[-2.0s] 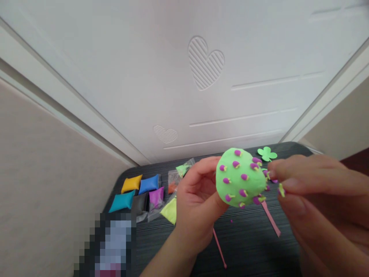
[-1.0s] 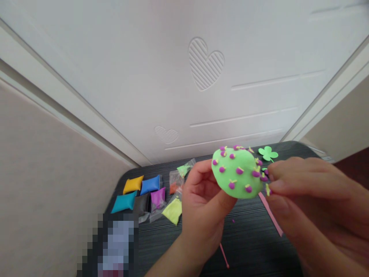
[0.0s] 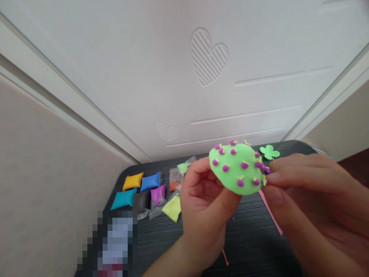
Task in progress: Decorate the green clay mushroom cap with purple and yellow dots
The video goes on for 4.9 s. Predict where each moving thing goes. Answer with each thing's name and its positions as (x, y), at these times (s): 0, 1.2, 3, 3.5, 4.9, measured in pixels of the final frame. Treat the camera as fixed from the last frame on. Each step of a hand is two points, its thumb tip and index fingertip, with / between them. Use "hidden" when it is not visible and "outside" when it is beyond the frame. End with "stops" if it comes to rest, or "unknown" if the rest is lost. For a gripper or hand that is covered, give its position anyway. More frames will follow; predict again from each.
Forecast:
green clay mushroom with purple dots: (236, 168) (233, 170) (191, 135) (44, 157) (91, 160)
tiny purple and yellow clay dot: (265, 180) (262, 173) hidden hidden (195, 183)
left hand: (244, 184)/(223, 163) (246, 187)/(218, 166) (193, 149)/(190, 144) (56, 172)/(49, 166) (97, 178)/(94, 171)
right hand: (265, 198)/(266, 185) (255, 190)/(264, 177) (280, 154)/(276, 145) (214, 173)/(210, 169) (194, 185)/(194, 183)

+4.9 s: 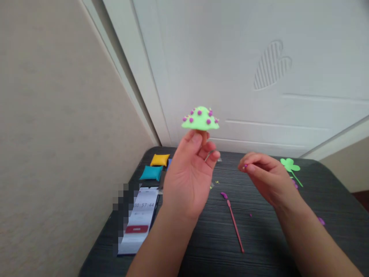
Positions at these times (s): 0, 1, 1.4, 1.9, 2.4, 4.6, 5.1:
green clay mushroom with purple dots: (201, 121) (298, 171) (301, 173) (303, 176) (306, 179) (316, 181) (314, 185)
tiny purple and yellow clay dot: (245, 166) (309, 192) (305, 182) (307, 184) (313, 185) (342, 210) (346, 204)
left hand: (198, 136)/(199, 130) (298, 183)/(291, 162) (300, 182)/(290, 164) (307, 187)/(291, 166) (310, 190)/(293, 173) (325, 201)/(304, 174) (322, 204)/(307, 176)
right hand: (246, 167)/(242, 167) (305, 200)/(325, 192) (301, 198)/(320, 191) (300, 197)/(316, 187) (299, 195)/(316, 189) (320, 242)/(357, 215) unknown

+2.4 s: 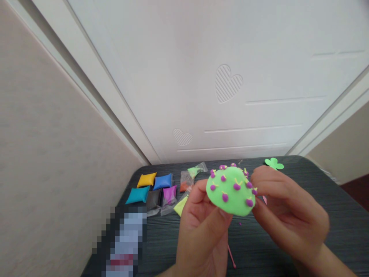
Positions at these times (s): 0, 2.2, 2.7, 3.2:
green clay mushroom with purple dots: (231, 191) (241, 191) (243, 194) (232, 183)
tiny purple and yellow clay dot: (255, 191) (276, 212) (279, 206) (281, 200)
left hand: (231, 201)/(223, 185) (250, 208)/(229, 186) (252, 211)/(233, 187) (236, 202)/(224, 190)
right hand: (250, 202)/(250, 196) (266, 247)/(275, 217) unknown

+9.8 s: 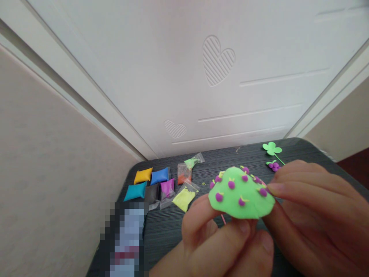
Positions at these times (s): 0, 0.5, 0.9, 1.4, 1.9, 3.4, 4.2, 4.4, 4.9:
green clay mushroom with purple dots: hidden hidden (224, 175) (225, 175) (242, 172) (234, 169) (221, 171) stops

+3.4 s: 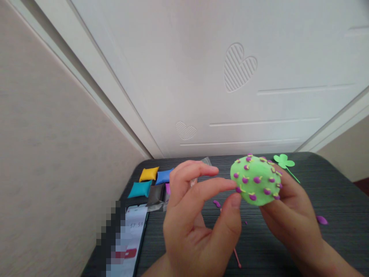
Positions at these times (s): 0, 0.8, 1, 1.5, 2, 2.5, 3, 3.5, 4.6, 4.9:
green clay mushroom with purple dots: (256, 180) (230, 179) (228, 182) (229, 181) (229, 182) (231, 183) (231, 184) (233, 183) (228, 178) (229, 178)
left hand: (228, 196)/(234, 188) (223, 172)/(233, 172) (221, 174)/(230, 176) (222, 175)/(228, 177) (223, 177)/(229, 179) (225, 179)/(231, 180) (226, 179)/(232, 179) (227, 179)/(232, 177) (217, 193)/(220, 191) (221, 203)/(224, 204)
right hand: (254, 192)/(256, 162) (231, 185)/(229, 182) (230, 186)/(229, 182) (230, 185)/(229, 180) (231, 185)/(231, 181) (233, 185)/(233, 179) (232, 187)/(231, 184) (235, 191)/(234, 186) (232, 186)/(232, 185) (234, 187)/(233, 186)

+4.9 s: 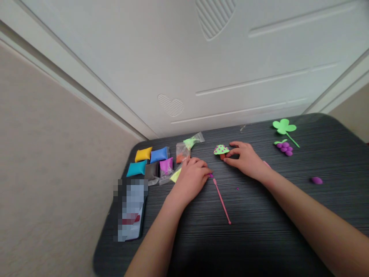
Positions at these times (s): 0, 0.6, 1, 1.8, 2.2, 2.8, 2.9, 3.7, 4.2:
small purple clay piece: (211, 176) (219, 174) (222, 177) (225, 171) (223, 179) (222, 183) (222, 182) hidden hidden
thin pink sculpting stick: (222, 201) (222, 201) (222, 201) (204, 209) (204, 204) stops
left hand: (211, 175)/(214, 175) (218, 175)/(219, 175) (220, 178)/(221, 175) (214, 175)/(217, 172) (224, 180)/(225, 178) (222, 182)/(223, 185) stops
right hand: (225, 159)/(226, 158) (225, 170)/(220, 170) (225, 179)/(220, 177) (230, 173)/(226, 172) (226, 180)/(223, 181) (226, 185)/(222, 185) stops

